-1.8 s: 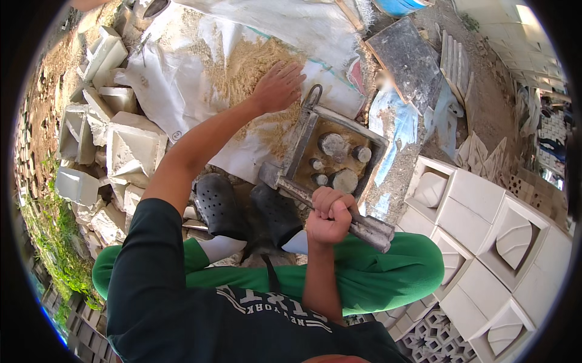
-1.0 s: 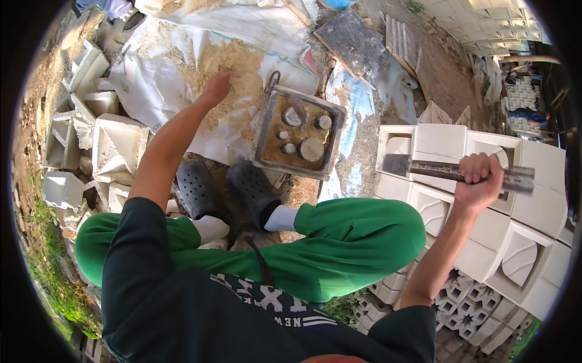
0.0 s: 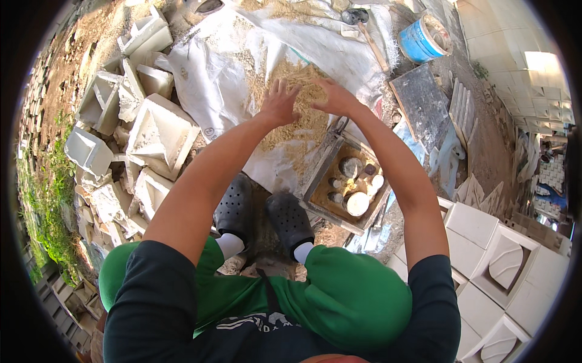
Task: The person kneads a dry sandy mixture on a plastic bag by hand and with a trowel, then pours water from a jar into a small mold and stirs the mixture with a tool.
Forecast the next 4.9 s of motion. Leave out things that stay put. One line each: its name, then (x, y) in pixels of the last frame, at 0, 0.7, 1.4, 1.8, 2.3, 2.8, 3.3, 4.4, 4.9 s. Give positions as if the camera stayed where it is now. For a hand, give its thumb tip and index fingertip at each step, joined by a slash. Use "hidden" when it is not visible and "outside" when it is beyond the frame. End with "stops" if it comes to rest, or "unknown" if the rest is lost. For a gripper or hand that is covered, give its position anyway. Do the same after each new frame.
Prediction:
pile of tan sandy mixture: (296, 102) (280, 95) (268, 84) (280, 91) (289, 85) (287, 85) (281, 95) (281, 93) (269, 87)
white woven plastic sack: (268, 100) (268, 100) (268, 100) (268, 100) (268, 100) (268, 100) (268, 100) (268, 100) (256, 101)
left hand: (300, 117)/(298, 86) (267, 105)/(274, 92) (274, 99)/(260, 81) (269, 106)/(256, 85) (284, 121)/(265, 88) (285, 112)/(276, 77) (273, 106)/(276, 87) (259, 104)/(256, 94) (219, 77)/(200, 81)
right hand: (313, 108)/(312, 78) (287, 104)/(279, 91) (289, 91)/(289, 74) (278, 93)/(276, 79) (294, 101)/(305, 80) (294, 112)/(297, 80) (284, 108)/(280, 88) (300, 116)/(295, 103) (291, 96)/(298, 95)

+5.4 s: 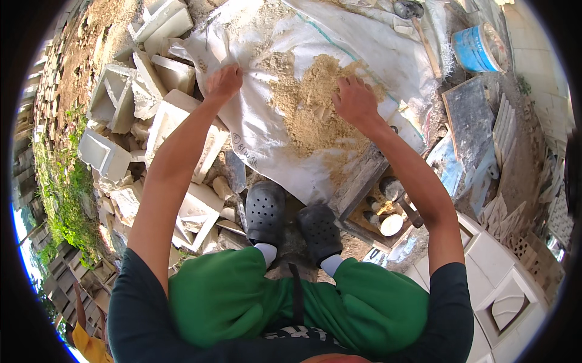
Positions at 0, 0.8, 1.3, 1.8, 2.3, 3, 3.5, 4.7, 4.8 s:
left hand: (240, 69)/(235, 73) (306, 97)/(283, 75) (316, 91)/(311, 71) (327, 89)/(329, 74) (322, 98)/(318, 81) (313, 106)/(305, 86) (300, 104)/(305, 87) (303, 95)/(300, 76) (303, 92)/(301, 75)
right hand: (336, 94)/(343, 86) (322, 103)/(312, 89) (342, 93)/(338, 76) (325, 103)/(332, 78) (320, 108)/(320, 84) (322, 105)/(318, 84) (326, 108)/(318, 83) (314, 110)/(318, 101) (319, 109)/(324, 102)

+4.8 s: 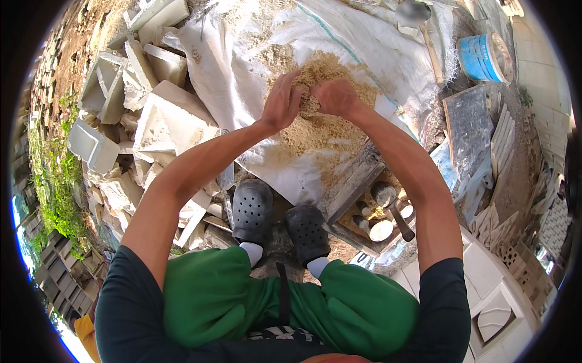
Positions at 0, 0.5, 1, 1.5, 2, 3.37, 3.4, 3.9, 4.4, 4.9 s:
pile of tan sandy mixture: (320, 107) (317, 107) (317, 107) (317, 107) (317, 107) (316, 108) (316, 108) (319, 109) (317, 99) (321, 94)
left hand: (299, 89)/(298, 70) (295, 73)/(297, 62) (300, 75)/(302, 65) (332, 88)/(331, 74) (325, 92)/(326, 83) (323, 85)/(326, 74) (322, 85)/(326, 74) (329, 73)/(330, 59) (356, 141)/(368, 127) (331, 138)/(339, 131)
right hand: (315, 106)/(320, 100) (339, 54)/(321, 75) (349, 78)/(331, 76) (335, 96)/(338, 82) (336, 99)/(335, 86) (317, 107)/(320, 82) (319, 107)/(320, 83) (330, 95)/(344, 87) (386, 101)/(389, 92) (352, 112)/(366, 94)

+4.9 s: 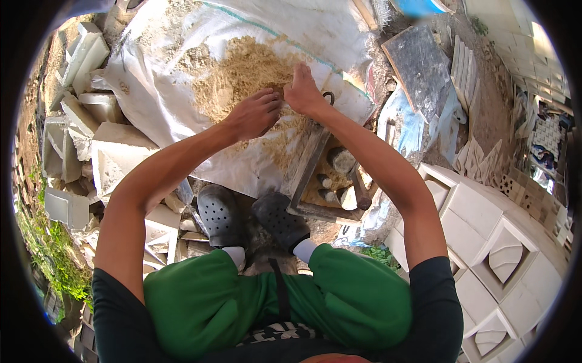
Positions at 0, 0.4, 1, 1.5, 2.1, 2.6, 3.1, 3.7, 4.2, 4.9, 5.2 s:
flat rectangular-bladed trowel: (185, 194) (185, 194) (185, 194) (185, 194) (185, 194) (185, 194) (185, 194) (178, 195) (204, 74) (259, 51) (254, 80)
pile of tan sandy mixture: (250, 80) (251, 90) (247, 90) (249, 91) (248, 89) (243, 93) (232, 98) (232, 98) (232, 98) (252, 96) (248, 94)
left hand: (273, 120)/(279, 110) (239, 92)/(232, 71) (277, 116)/(279, 97) (256, 106)/(272, 87) (244, 124)/(221, 84) (229, 111)/(210, 88) (206, 124)/(199, 119) (177, 193)/(174, 197) (195, 78)/(196, 95) (228, 90)/(204, 73) (193, 80)/(190, 69)
right hand: (286, 87)/(297, 64) (258, 94)/(263, 67) (296, 73)/(292, 60) (281, 110)/(275, 84) (249, 99)/(238, 84) (257, 91)/(241, 88) (251, 88)/(247, 76) (251, 128)/(251, 122) (228, 92)/(223, 96) (278, 63)/(287, 64) (272, 77)/(280, 73)

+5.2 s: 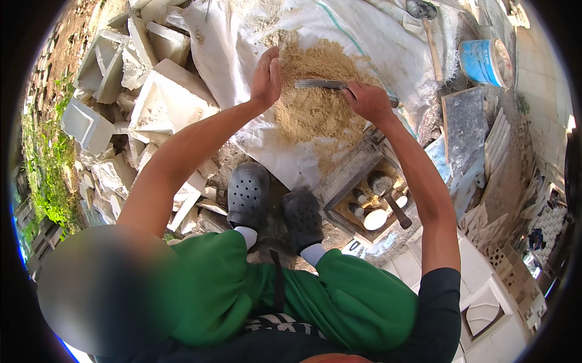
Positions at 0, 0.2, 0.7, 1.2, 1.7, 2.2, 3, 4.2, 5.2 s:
flat rectangular-bladed trowel: (332, 85) (332, 92) (329, 112) (343, 129) (344, 109) (333, 101) (329, 81) (338, 64) (318, 65)
left hand: (276, 61)/(274, 49) (273, 52)/(278, 49) (301, 69)/(305, 62) (300, 81)/(299, 62) (302, 91)/(304, 73) (279, 66)/(284, 60) (274, 51)/(283, 51) (280, 40)/(284, 40) (261, 29)/(281, 34)
right hand: (347, 89)/(354, 89) (345, 94)/(351, 93) (343, 112)/(345, 107) (351, 125)/(355, 119) (354, 110)/(359, 107) (346, 102)/(349, 97) (341, 92)/(348, 93) (348, 75)/(354, 78) (332, 71)/(340, 73)

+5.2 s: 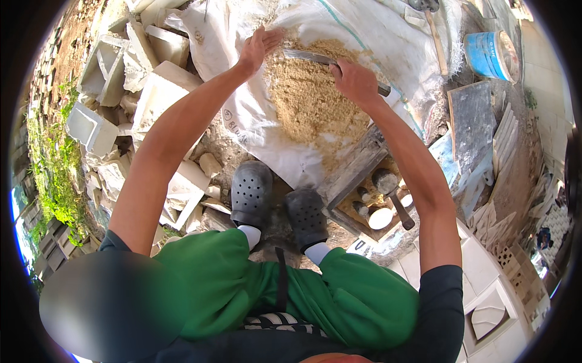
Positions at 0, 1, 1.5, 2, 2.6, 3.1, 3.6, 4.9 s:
flat rectangular-bladed trowel: (318, 59) (305, 65) (338, 86) (330, 101) (328, 112) (364, 85) (354, 100) (361, 101)
pile of tan sandy mixture: (313, 95) (312, 95) (320, 92) (321, 91) (321, 90) (320, 88) (319, 87) (325, 91)
left hand: (260, 26)/(281, 30) (248, 20)/(269, 28) (287, 55)/(293, 43) (289, 62)/(294, 52) (293, 69)/(296, 55) (281, 133)/(282, 128) (283, 132)/(283, 127) (313, 71)/(308, 65)
right hand: (334, 66)/(342, 67) (318, 69)/(327, 69) (355, 91)/(360, 89) (345, 103)/(349, 98) (341, 113)/(344, 109) (382, 96)/(387, 95) (369, 106)/(376, 106) (379, 106)/(384, 107)

